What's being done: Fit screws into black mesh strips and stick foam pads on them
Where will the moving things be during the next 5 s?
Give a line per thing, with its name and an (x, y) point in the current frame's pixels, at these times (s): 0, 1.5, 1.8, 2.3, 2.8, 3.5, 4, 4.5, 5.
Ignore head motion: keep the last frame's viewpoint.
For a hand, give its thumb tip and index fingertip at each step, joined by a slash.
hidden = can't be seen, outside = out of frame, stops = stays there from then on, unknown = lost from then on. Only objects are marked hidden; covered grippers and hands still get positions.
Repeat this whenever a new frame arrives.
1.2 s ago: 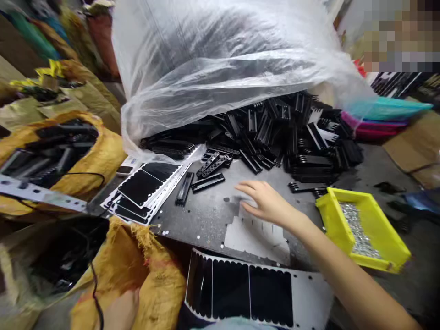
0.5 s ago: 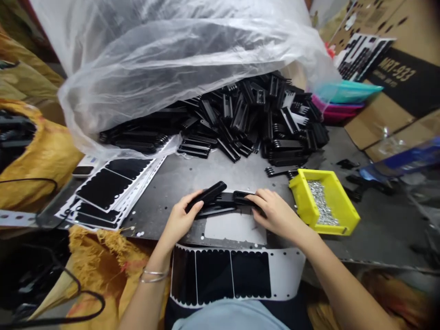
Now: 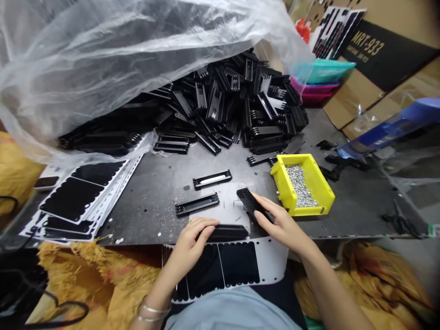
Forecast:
black mesh plastic strip: (212, 180) (206, 181) (219, 199) (205, 184) (218, 194) stops
black mesh plastic strip: (253, 205) (223, 214) (224, 215) (221, 213) stops
black mesh plastic strip: (223, 233) (225, 221) (225, 224) (222, 222) stops
pinch of small silver screws: hidden hidden hidden hidden hidden (300, 185) (216, 200) (219, 204) (220, 205)
left hand: (210, 227)/(218, 226) (221, 228)/(217, 202) (222, 227)/(212, 193) (194, 195)/(184, 178) (205, 209)/(213, 191) (225, 233)/(210, 186) (226, 230)/(204, 189) (224, 230)/(202, 191) (212, 207)/(217, 206)
right hand: (255, 215)/(247, 195) (219, 183)/(211, 175) (232, 197)/(231, 198) (227, 185)/(215, 176) (295, 195)/(288, 186) (297, 187)/(290, 188) (218, 213)/(208, 204) (241, 200)/(237, 181) (236, 189)/(235, 191)

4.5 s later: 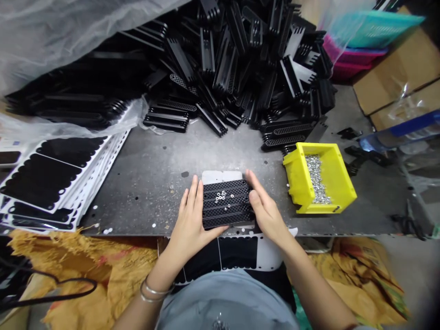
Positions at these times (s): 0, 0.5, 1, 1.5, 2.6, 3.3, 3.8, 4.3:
left hand: (226, 224)/(203, 183) (214, 202)/(220, 200) (210, 196)/(217, 196) (208, 195)/(215, 193) (200, 196)/(208, 192) (212, 206)/(219, 204) (200, 201)/(205, 201) (199, 209)/(207, 201)
right hand: (248, 195)/(246, 172) (243, 182)/(242, 183) (237, 189)/(231, 187) (253, 195)/(246, 192) (249, 210)/(247, 200) (230, 210)/(229, 210) (257, 217)/(252, 211) (260, 219)/(253, 215)

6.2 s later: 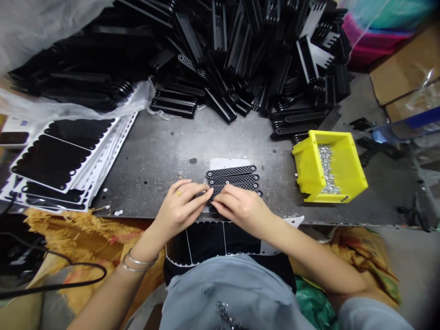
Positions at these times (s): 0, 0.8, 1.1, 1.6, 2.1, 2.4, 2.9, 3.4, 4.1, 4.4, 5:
white backing sheet of foam pads: (225, 238) (225, 238) (225, 238) (225, 238) (225, 238) (225, 238) (231, 244) (230, 238) (238, 234) (238, 234) (244, 233)
black foam pad: hidden hidden hidden hidden hidden hidden hidden (316, 222) (233, 209) (232, 205) (233, 205)
left hand: (202, 200)/(214, 194) (204, 196)/(212, 196) (204, 197)/(212, 196) (204, 198)/(213, 196) (203, 199)/(211, 194) (225, 232)/(244, 226) (266, 236)/(268, 237) (263, 222)/(268, 217) (208, 205)/(210, 212) (209, 206)/(209, 212) (238, 231)/(244, 229)
right hand: (215, 199)/(217, 200) (213, 213)/(212, 209) (215, 222)/(211, 212) (220, 222)/(214, 215) (245, 194)/(234, 189) (328, 185)/(322, 175) (290, 236)/(280, 230) (311, 225)/(317, 215) (224, 214)/(217, 211) (255, 207)/(250, 205) (267, 224)/(261, 211)

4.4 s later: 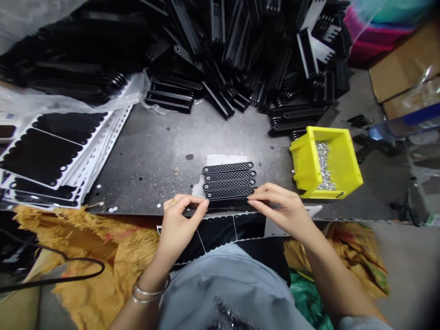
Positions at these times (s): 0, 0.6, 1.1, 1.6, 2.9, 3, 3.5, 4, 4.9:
white backing sheet of foam pads: (235, 229) (240, 229) (237, 231) (232, 230) (242, 234) (240, 232) (237, 228) (237, 228) (244, 236)
black foam pad: hidden hidden (302, 221) (225, 196) (228, 192) stops
black foam pad: hidden hidden hidden hidden (259, 237) (300, 231) (224, 186) stops
left hand: (205, 202)/(205, 208) (234, 228)/(240, 225) (245, 232)/(256, 229) (201, 195)/(203, 198) (236, 228)/(248, 226) (238, 231)/(250, 229) (197, 183)/(201, 189) (203, 184)/(201, 192) (226, 230)/(234, 222)
right hand: (251, 204)/(247, 201) (263, 220)/(257, 208) (303, 236)/(303, 225) (217, 201)/(213, 201) (270, 245)/(269, 241) (309, 238)/(298, 229) (213, 190)/(211, 191) (245, 183)/(241, 183) (248, 225)/(238, 218)

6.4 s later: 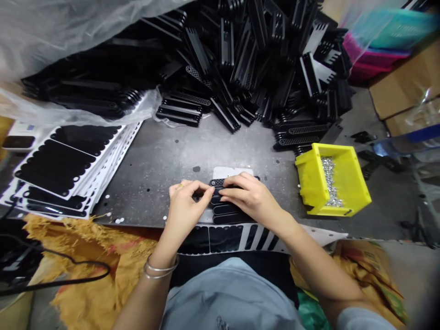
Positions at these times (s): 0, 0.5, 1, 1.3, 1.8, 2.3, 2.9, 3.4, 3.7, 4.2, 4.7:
black mesh plastic strip: (230, 182) (230, 182) (230, 182) (230, 182) (230, 182) (230, 182) (230, 182) (230, 182) (230, 182) (239, 179) (263, 173)
black mesh plastic strip: (235, 188) (235, 188) (235, 188) (235, 188) (235, 188) (235, 188) (235, 188) (235, 188) (235, 188) (240, 186) (266, 185)
black mesh plastic strip: (234, 197) (234, 197) (234, 197) (234, 197) (234, 197) (234, 197) (234, 197) (234, 197) (234, 197) (239, 193) (271, 199)
black mesh plastic strip: (230, 209) (230, 209) (230, 209) (230, 209) (230, 209) (230, 209) (230, 209) (230, 209) (230, 209) (240, 202) (274, 213)
black mesh plastic strip: (233, 219) (233, 219) (233, 219) (233, 219) (233, 219) (233, 219) (233, 219) (233, 219) (241, 220) (243, 216) (283, 230)
white backing sheet of foam pads: (242, 238) (242, 238) (245, 241) (249, 247) (242, 234) (238, 241) stops
black foam pad: (230, 208) (230, 208) (230, 208) (230, 208) (230, 208) (230, 208) (230, 208) (230, 208) (230, 208) (240, 201) hidden
black foam pad: (223, 201) (223, 201) (223, 201) (223, 201) (223, 201) (223, 201) (223, 201) (223, 201) (223, 201) (239, 192) hidden
black foam pad: (223, 192) (233, 189) (237, 188) (237, 188) (237, 188) (237, 188) (237, 188) (237, 188) (237, 188) (242, 185) hidden
black foam pad: hidden hidden hidden hidden (293, 225) (220, 184) (232, 180) (235, 180) (235, 180) (240, 178) hidden
left hand: (212, 189)/(212, 194) (212, 188)/(210, 194) (237, 239)/(244, 224) (237, 234)/(242, 242) (237, 227)/(237, 224) (206, 180)/(212, 181) (210, 180)/(210, 185) (220, 187)/(221, 176) (194, 185)/(201, 156) (242, 234)/(238, 176) (263, 232)/(247, 173)
right hand: (225, 198)/(220, 195) (257, 187)/(252, 186) (262, 240)/(255, 237) (256, 246)/(252, 236) (280, 224)/(280, 215) (217, 187)/(216, 188) (253, 179)/(249, 180) (285, 196)/(277, 192) (263, 230)/(259, 216) (260, 218)/(260, 212) (248, 245)/(275, 173)

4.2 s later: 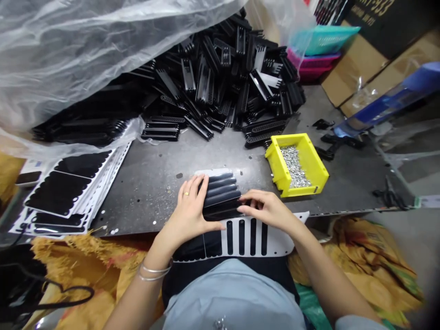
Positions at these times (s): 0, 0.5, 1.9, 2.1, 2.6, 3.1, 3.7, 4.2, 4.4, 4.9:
black mesh plastic strip: (217, 178) (230, 168) hidden hidden hidden hidden hidden hidden hidden hidden
black mesh plastic strip: (221, 184) (236, 177) hidden hidden hidden hidden hidden hidden hidden hidden
black mesh plastic strip: (221, 191) (242, 189) (211, 190) stops
black mesh plastic strip: (223, 199) (246, 200) hidden hidden hidden hidden hidden hidden hidden hidden
black mesh plastic strip: (225, 210) (250, 211) hidden hidden hidden hidden hidden hidden hidden hidden
black foam pad: hidden hidden hidden hidden hidden hidden (217, 195) (204, 200) (204, 199) (210, 195)
left hand: (225, 226)/(211, 174) (239, 219)/(213, 169) (191, 210)/(192, 210) (188, 210)/(192, 211) (192, 208)/(192, 216) (217, 227)/(222, 226) (195, 212)/(197, 208) (192, 200)/(192, 206) stops
right hand: (237, 208)/(239, 204) (220, 229)/(231, 164) (216, 211)/(204, 204) (202, 212)/(200, 213) (228, 200)/(225, 200) (245, 223)/(239, 212) (213, 202)/(203, 195) (194, 204)/(195, 206) (206, 205)/(204, 199) (229, 191)/(226, 189)

